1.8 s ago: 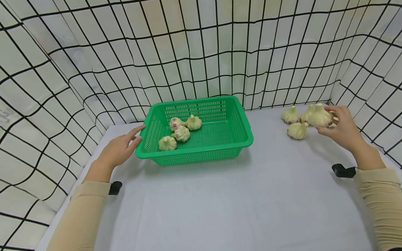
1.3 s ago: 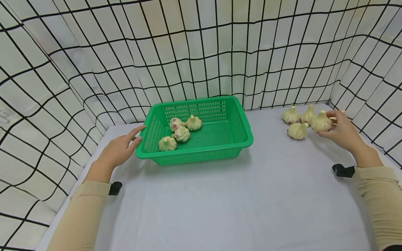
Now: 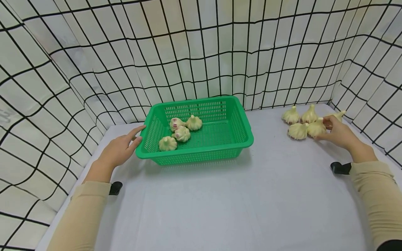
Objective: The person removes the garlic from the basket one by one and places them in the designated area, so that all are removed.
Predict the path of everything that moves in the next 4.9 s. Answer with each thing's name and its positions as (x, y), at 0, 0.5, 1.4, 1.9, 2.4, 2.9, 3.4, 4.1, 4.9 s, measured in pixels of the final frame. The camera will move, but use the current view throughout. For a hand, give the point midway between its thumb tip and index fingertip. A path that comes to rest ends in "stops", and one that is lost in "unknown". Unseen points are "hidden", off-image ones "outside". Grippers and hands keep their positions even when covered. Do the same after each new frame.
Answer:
right hand: (309, 129) (310, 125) (298, 105) (277, 101) (254, 97) (231, 91) (212, 86) (189, 103) (180, 119)

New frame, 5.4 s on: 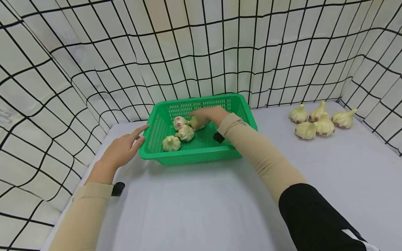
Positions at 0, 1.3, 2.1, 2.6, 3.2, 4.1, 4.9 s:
white garlic bulb: (197, 123) (203, 126) (204, 124) (203, 118) (210, 116) (228, 115) (254, 112)
right hand: (183, 123) (193, 125) (194, 124) (194, 118) (200, 115) (219, 116) (243, 113)

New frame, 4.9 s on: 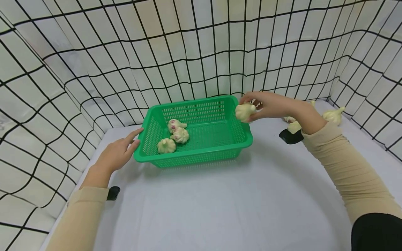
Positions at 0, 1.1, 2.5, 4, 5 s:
white garlic bulb: (245, 112) (284, 105) (334, 113) (336, 130) (335, 129)
right hand: (235, 113) (274, 104) (323, 109) (329, 124) (331, 127)

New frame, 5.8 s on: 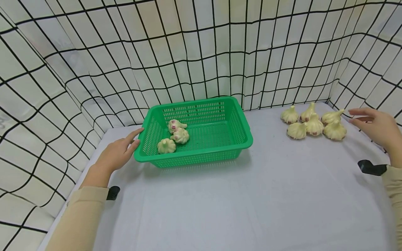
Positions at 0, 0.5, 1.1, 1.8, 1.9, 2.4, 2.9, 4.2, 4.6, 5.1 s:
right hand: (341, 116) (323, 108) (287, 111) (246, 115) (241, 115) (222, 111) (205, 105) (171, 126) (167, 133) (172, 138)

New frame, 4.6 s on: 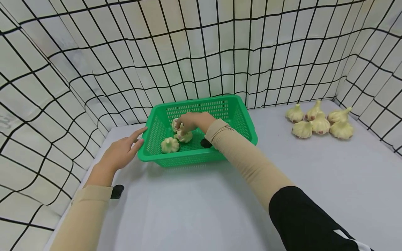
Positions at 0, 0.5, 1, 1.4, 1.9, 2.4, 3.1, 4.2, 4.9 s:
purple-tinged garlic bulb: (185, 135) (190, 138) (192, 138) (194, 132) (195, 126) (196, 123) (209, 121) (262, 123) (287, 132)
right hand: (171, 132) (175, 137) (177, 137) (178, 131) (181, 126) (185, 124) (201, 122) (255, 126) (279, 135)

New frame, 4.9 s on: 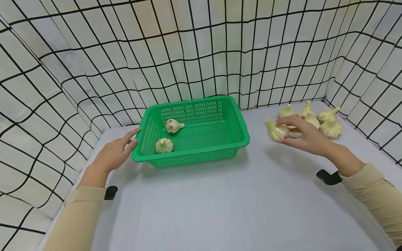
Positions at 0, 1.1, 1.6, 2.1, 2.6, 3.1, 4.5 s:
purple-tinged garlic bulb: (278, 132) (300, 145) (305, 145) stops
right hand: (270, 135) (289, 144) (296, 144) (297, 143) (300, 136) (293, 118) (193, 126)

